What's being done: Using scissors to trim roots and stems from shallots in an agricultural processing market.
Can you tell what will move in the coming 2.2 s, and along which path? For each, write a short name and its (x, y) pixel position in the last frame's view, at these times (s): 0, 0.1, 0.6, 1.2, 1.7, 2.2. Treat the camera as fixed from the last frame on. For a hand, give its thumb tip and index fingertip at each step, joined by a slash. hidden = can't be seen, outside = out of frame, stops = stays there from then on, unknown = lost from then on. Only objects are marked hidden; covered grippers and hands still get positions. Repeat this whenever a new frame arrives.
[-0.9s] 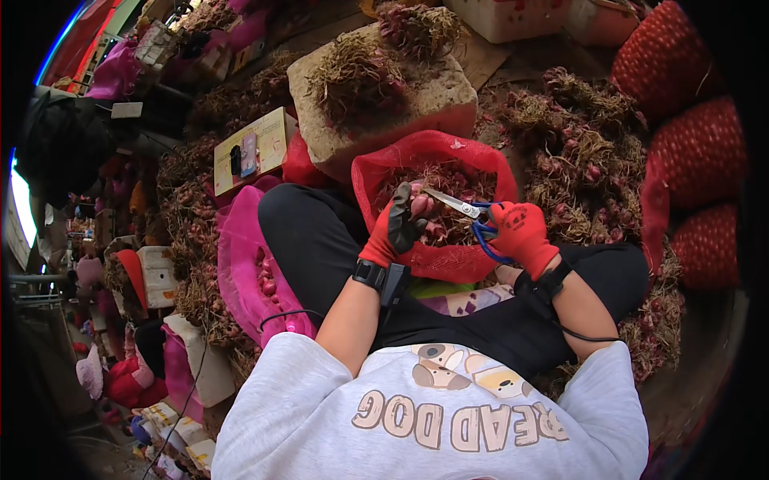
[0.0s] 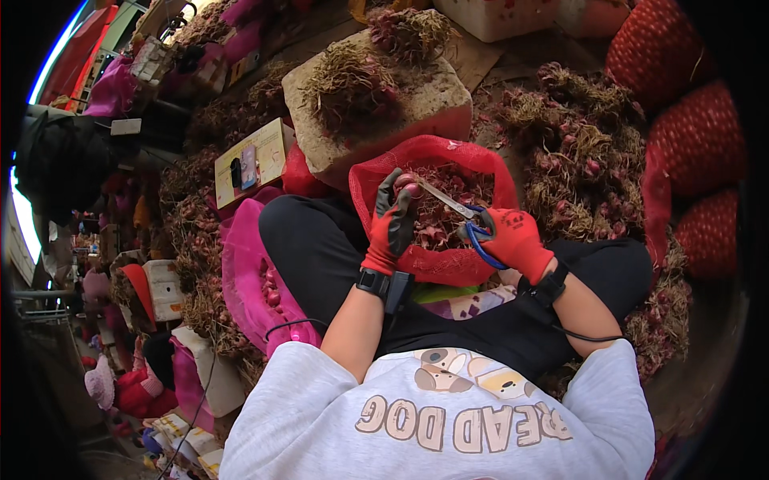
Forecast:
small cluster of shallots: (406, 188) (407, 188) (399, 196) (401, 199) (411, 204) (407, 202)
left hand: (405, 190)/(397, 172) (404, 191)/(399, 173) (373, 187)/(398, 180) (377, 189)/(399, 178) (384, 187)/(410, 183) (382, 186)/(408, 182)

